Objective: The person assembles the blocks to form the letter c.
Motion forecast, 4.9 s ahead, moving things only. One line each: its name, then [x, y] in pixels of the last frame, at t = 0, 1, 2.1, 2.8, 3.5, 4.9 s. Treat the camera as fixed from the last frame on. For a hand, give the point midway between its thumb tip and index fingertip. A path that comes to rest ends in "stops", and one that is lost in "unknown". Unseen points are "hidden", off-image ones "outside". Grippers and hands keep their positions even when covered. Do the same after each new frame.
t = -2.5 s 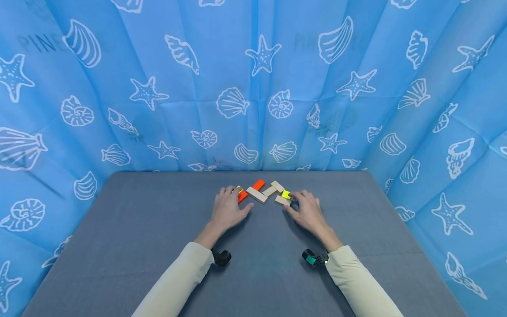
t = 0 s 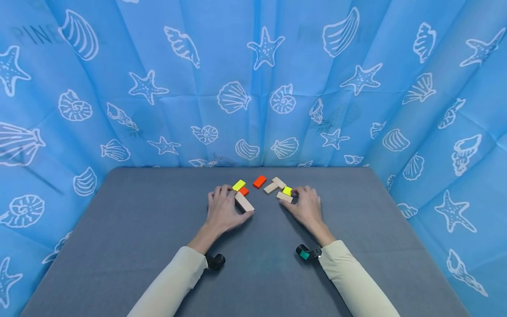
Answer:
long plain wooden block: [244, 203] [227, 216] [229, 218] [229, 214] stops
red block: [243, 191] [243, 191] [244, 206] [245, 219] [242, 225] [237, 234]
left hand: [249, 202] [234, 216] [236, 218] [235, 214] stops
right hand: [291, 197] [248, 195] [249, 207] [251, 220] [249, 226] [243, 234]

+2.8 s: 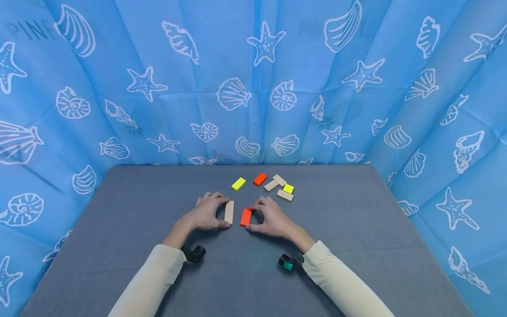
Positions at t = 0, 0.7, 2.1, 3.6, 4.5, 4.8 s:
red block: [246, 217] [242, 223] [237, 233] stops
right hand: [252, 218] [249, 224] [243, 232] [240, 234] stops

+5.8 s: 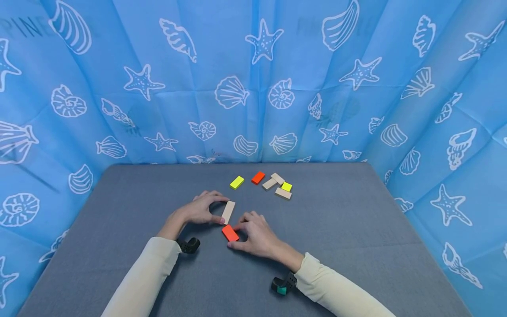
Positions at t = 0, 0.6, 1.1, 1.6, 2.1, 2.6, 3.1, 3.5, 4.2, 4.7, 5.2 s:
yellow block: [237, 182] [237, 182] [237, 182] [237, 182] [237, 182] [237, 182] [237, 182] [237, 182] [237, 182] [245, 194] [244, 197]
left hand: [233, 210] [233, 211] [233, 210] [233, 210] [233, 205] [231, 192] [234, 185] [240, 185] [242, 185] [249, 195] [246, 199]
right hand: [235, 238] [233, 239] [232, 239] [235, 236] [248, 222] [265, 211] [281, 202] [285, 200] [290, 197] stops

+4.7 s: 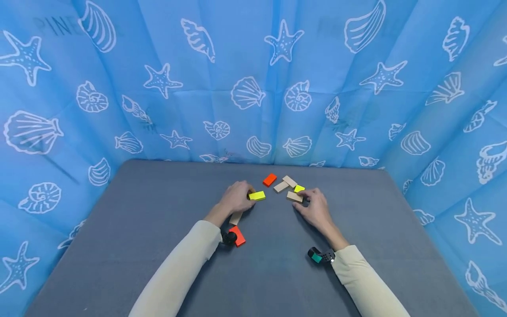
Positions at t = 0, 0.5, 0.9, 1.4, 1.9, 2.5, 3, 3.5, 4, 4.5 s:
plain wooden block: [295, 197] [294, 198] [292, 198] [285, 199] [278, 201] [273, 198] [269, 195] stops
right hand: [301, 199] [300, 199] [297, 200] [291, 201] [283, 202] [278, 199] [274, 195] stops

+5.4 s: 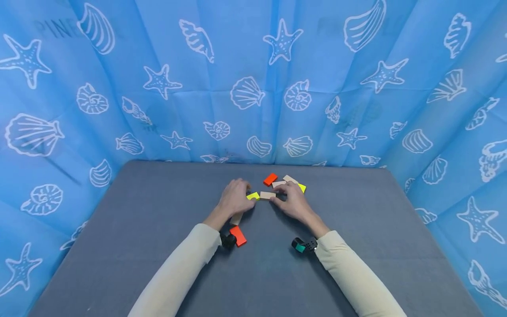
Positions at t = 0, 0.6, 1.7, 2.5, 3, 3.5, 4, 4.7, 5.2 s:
left hand: [258, 194] [269, 182] [271, 184] [256, 195] [243, 217] [241, 230] [242, 237] stops
right hand: [277, 195] [289, 194] [284, 198] [285, 198] [285, 196] [282, 189] [278, 181] stops

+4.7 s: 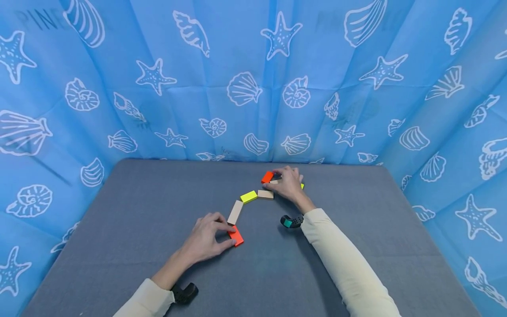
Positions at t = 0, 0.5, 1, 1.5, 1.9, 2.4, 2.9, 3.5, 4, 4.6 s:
plain wooden block: [274, 182] [275, 182] [277, 183] [278, 183] [279, 182] [280, 180] [271, 197] [261, 226] [259, 235] [258, 234]
right hand: [273, 178] [276, 177] [280, 180] [283, 182] [284, 182] [284, 182] [275, 199] [265, 227] [261, 236] [259, 234]

